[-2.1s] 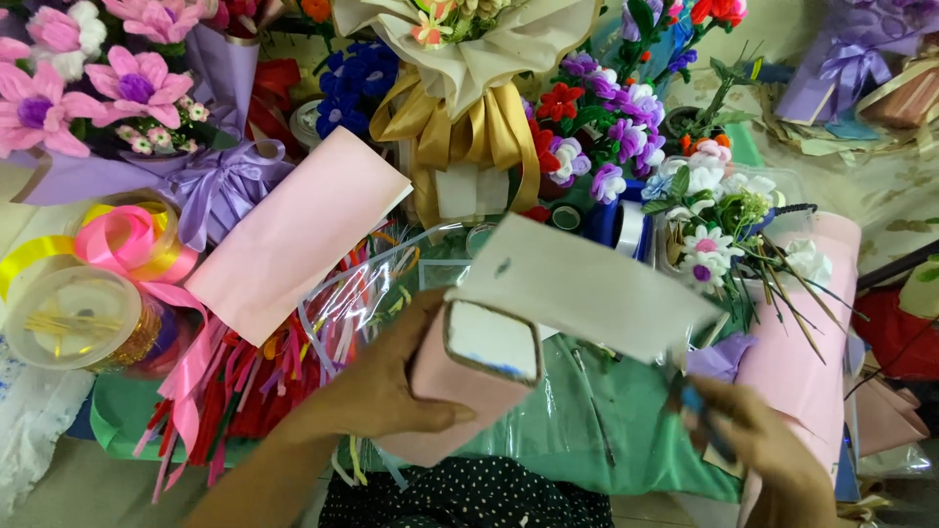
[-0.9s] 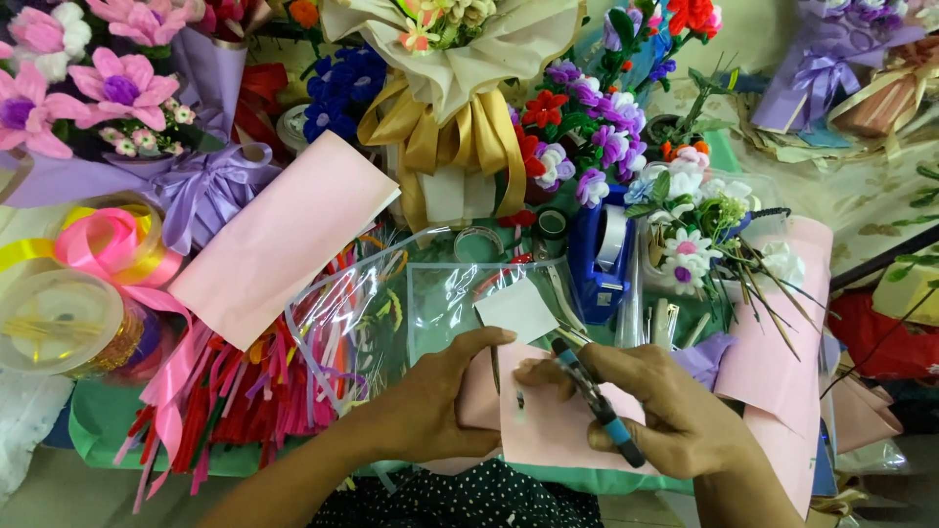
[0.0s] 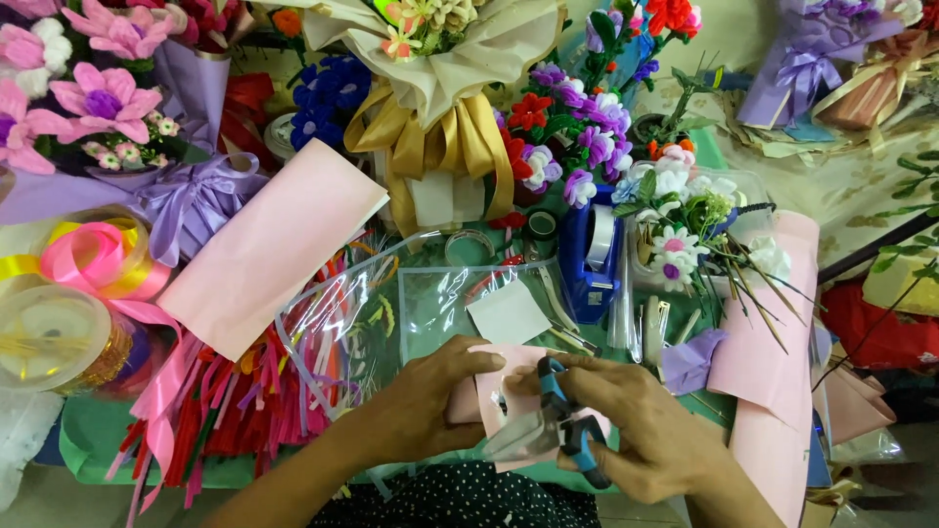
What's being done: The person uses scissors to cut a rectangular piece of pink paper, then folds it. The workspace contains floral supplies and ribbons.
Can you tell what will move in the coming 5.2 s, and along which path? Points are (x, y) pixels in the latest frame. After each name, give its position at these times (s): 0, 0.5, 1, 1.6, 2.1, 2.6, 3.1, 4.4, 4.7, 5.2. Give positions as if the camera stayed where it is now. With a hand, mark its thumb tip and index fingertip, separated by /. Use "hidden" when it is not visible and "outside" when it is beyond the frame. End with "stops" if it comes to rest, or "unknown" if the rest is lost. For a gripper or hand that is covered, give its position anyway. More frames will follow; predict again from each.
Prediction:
blue and black scissors: (555, 419) (591, 406) (508, 385) (584, 368) (534, 379) (536, 365) (537, 370) hidden (544, 382) (551, 386)
cardboard box with white foam: (465, 399) (460, 394) (463, 365) (450, 372) (437, 406) (447, 422) (451, 420) (451, 418) (420, 410) (395, 429)
pink wrapping sheet with white back: (462, 402) (460, 394) (456, 380) (451, 379) (437, 410) (447, 425) (451, 423) (451, 421) (421, 413) (395, 429)
small pink paper rectangle: (509, 389) (497, 384) (492, 327) (448, 260) (441, 264) (462, 290) (454, 297) (470, 296) (470, 282) (480, 309)
L-shaped pink paper piece: (565, 437) (536, 421) (534, 334) (532, 250) (542, 251) (567, 293) (555, 341) (541, 373) (561, 309) (572, 340)
left hand: (493, 431)/(500, 362) (483, 411)/(480, 373) (492, 397)/(482, 317) (447, 336)/(424, 278) (425, 353)/(444, 301) (441, 376)/(464, 322) (442, 381)/(469, 322) (457, 380)/(477, 315) (449, 369)/(451, 291) (443, 394)/(451, 313)
right hand: (561, 442)/(575, 419) (578, 438)/(534, 399) (541, 396)/(525, 366) (584, 383)/(567, 380) (539, 411)/(522, 385) (532, 391)/(550, 373) (536, 399)/(550, 384) (552, 409)/(536, 387) (578, 411)/(547, 426) (568, 430)/(570, 416)

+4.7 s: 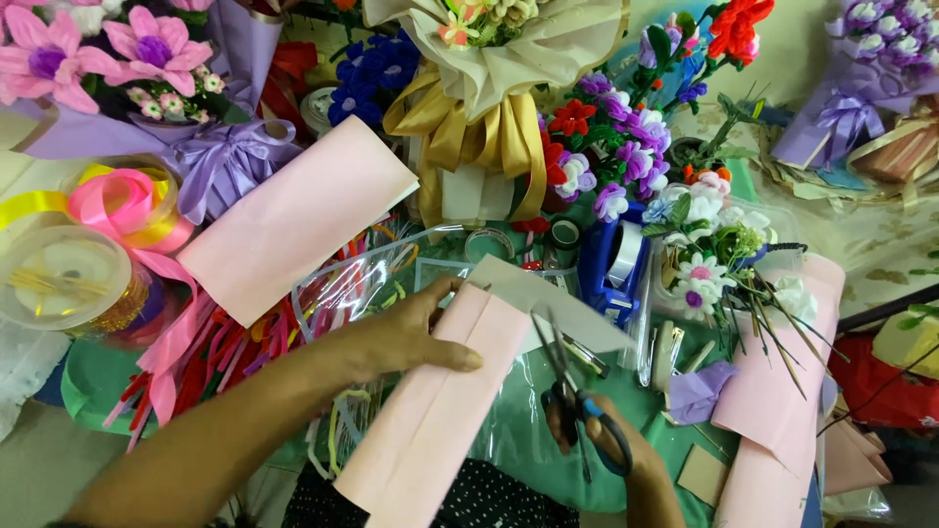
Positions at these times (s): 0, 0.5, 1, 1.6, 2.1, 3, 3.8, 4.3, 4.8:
blue and black scissors: (569, 393) (577, 398) (568, 389) (571, 389) (574, 387) (575, 384) (504, 303) stops
cardboard box with white foam: (436, 403) (409, 418) (422, 418) (428, 418) (429, 416) (438, 416) (479, 378) (488, 373) (491, 376)
pink wrapping sheet with white back: (436, 406) (409, 418) (422, 418) (428, 418) (429, 416) (438, 416) (465, 395) (480, 383) (481, 381)
small pink paper rectangle: (502, 280) (508, 309) (516, 309) (518, 309) (520, 306) (527, 308) (506, 358) stops
L-shaped pink paper piece: (584, 320) (601, 350) (603, 372) (600, 370) (604, 373) hidden (579, 339) stops
left hand: (473, 367)/(477, 287) (465, 390)/(475, 309) (482, 393)/(491, 308) (487, 392)/(500, 317) (486, 393)/(501, 312) (497, 400)/(514, 322) (495, 402)/(485, 362) (503, 399)/(490, 354) (503, 404)/(497, 349)
right hand: (593, 425)/(554, 436) (582, 444)/(580, 429) (565, 437)/(572, 373) (566, 432)/(578, 395) (567, 432)/(607, 428) (565, 420)/(607, 428) (541, 352)/(552, 333) (515, 408)/(501, 332) (510, 392)/(498, 351)

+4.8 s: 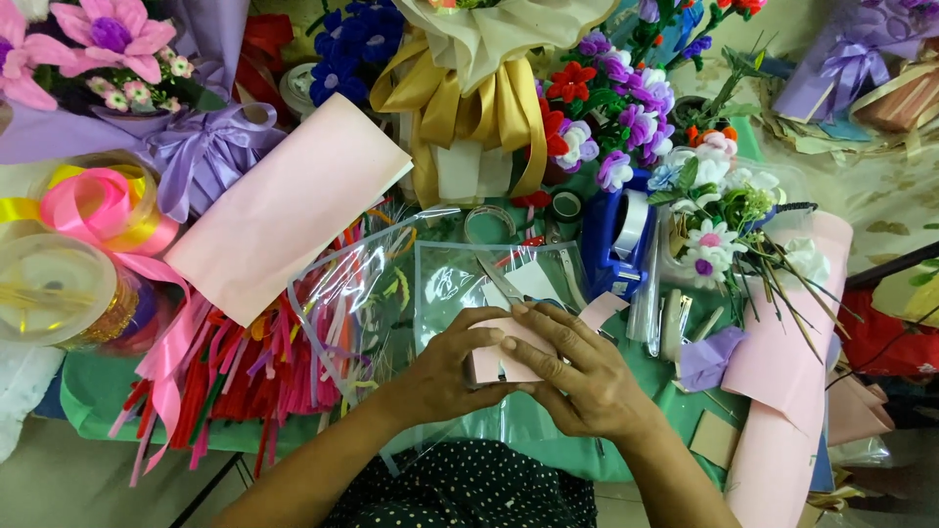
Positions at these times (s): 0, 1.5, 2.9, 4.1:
cardboard box with white foam: (502, 364) (493, 343) (477, 365) (450, 358)
pink wrapping sheet with white back: (491, 370) (495, 358) (478, 373) (451, 385)
small pink paper rectangle: (511, 349) (481, 279) (461, 265) (447, 265)
left hand: (514, 390)/(506, 336) (506, 359)/(460, 280) (491, 356)/(458, 291) (471, 393)/(422, 290)
right hand: (522, 379)/(508, 339) (516, 367)/(542, 286) (493, 382)/(508, 329) (543, 337)/(541, 294)

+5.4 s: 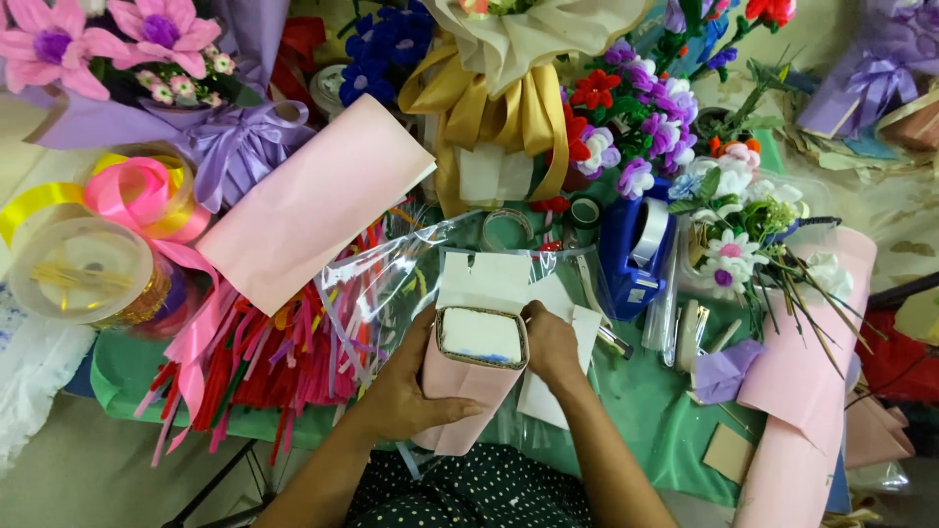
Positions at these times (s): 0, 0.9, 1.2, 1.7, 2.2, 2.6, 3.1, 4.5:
blue and black scissors: hidden (603, 386) (575, 392) (571, 399) (565, 403) (568, 397) (608, 321) (576, 231)
cardboard box with white foam: (469, 370) (472, 389) (476, 398) (474, 404) (470, 419) (472, 416) (471, 378) (470, 322)
pink wrapping sheet with white back: (461, 396) (452, 404) (456, 411) (454, 417) (455, 425) (458, 421) (463, 386) (481, 324)
small pink paper rectangle: (484, 280) (514, 311) (523, 326) (524, 334) (537, 357) (550, 357) (542, 319) (563, 271)
left hand: (476, 406)/(453, 298) (468, 432)/(480, 323) (469, 446)/(487, 337) (466, 452)/(489, 342) (459, 462)/(495, 355) (460, 454)/(508, 356) (467, 416)/(499, 331) (479, 281)/(472, 285)
right hand: (514, 325)/(523, 323) (626, 439)/(637, 421) (588, 446)/(607, 411) (582, 448)/(619, 428) (573, 453)/(613, 435) (575, 441)/(612, 430) (597, 376)/(610, 367) (578, 268)/(568, 261)

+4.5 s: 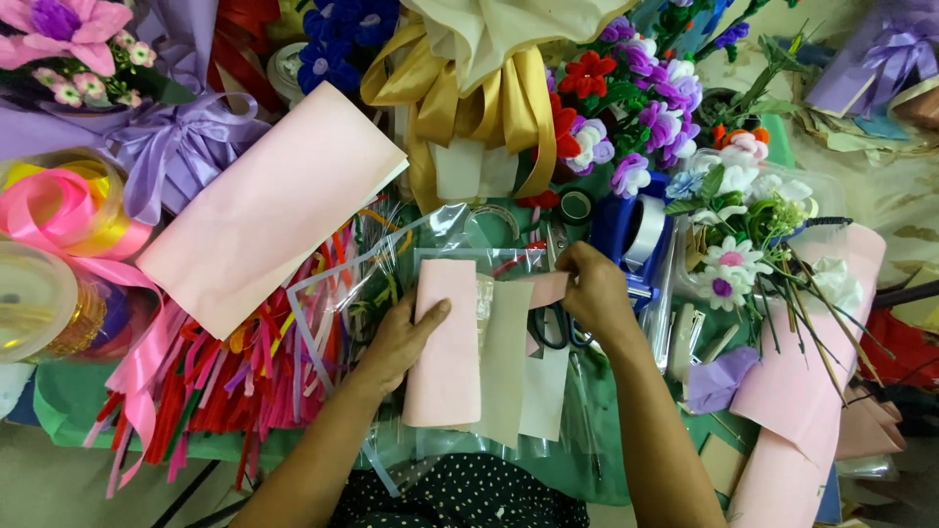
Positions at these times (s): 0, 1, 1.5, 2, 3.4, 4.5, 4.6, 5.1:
cardboard box with white foam: (448, 342) (457, 352) (482, 348) (473, 356) (459, 343) (443, 346) (441, 347) (499, 371)
pink wrapping sheet with white back: (458, 346) (410, 355) stops
small pink paper rectangle: (547, 289) (509, 278) (504, 325) (480, 342) (644, 290) (489, 312) stops
L-shaped pink paper piece: (543, 384) (543, 384) (543, 384) (543, 384) (543, 384) (546, 403) (566, 408) (636, 396)
left hand: (456, 299)/(450, 298) (476, 342)/(426, 278) (500, 385)/(455, 290) (510, 363)/(473, 303) (457, 367)/(386, 285) (424, 349)/(381, 294) (421, 349)/(378, 293) (497, 402)/(476, 338)
right hand: (566, 277)/(556, 269) (532, 284)/(525, 270) (552, 331)/(522, 309) (529, 357)/(503, 330) (669, 324)/(664, 309) (556, 384)/(564, 388) (591, 385)/(594, 389) (621, 401)/(633, 401)

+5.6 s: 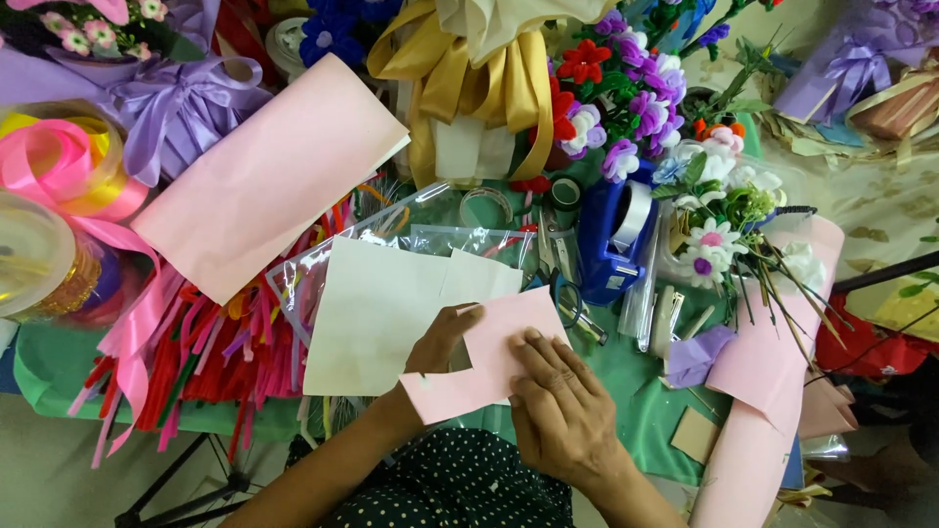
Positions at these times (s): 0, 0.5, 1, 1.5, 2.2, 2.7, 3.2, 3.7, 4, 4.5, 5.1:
cardboard box with white foam: (467, 352) (470, 358) (461, 349) (488, 353) (528, 359) (532, 355) (528, 354) (531, 356) (520, 359) (510, 354) (494, 351)
L-shaped pink paper piece: (499, 352) (497, 366) (488, 349) (505, 362) (541, 350) (550, 350) (546, 346) (550, 348) (532, 352) (518, 346) (509, 353)
left hand: (497, 380)/(478, 314) (505, 386)/(500, 322) (462, 365)/(468, 303) (517, 378)/(525, 312) (517, 375)/(536, 323) (524, 376)/(544, 319) (524, 375)/(540, 313) (523, 378)/(540, 315) (537, 378)/(534, 313) (518, 384)/(521, 317) (490, 345)/(493, 314)
right hand: (520, 391)/(517, 390) (516, 367)/(506, 319) (496, 372)/(501, 313) (503, 369)/(503, 317) (542, 381)/(544, 308) (557, 383)/(561, 322) (550, 380)/(582, 326) (569, 378)/(578, 317) (540, 368)/(535, 316) (537, 371)/(533, 316) (544, 375)/(538, 319)

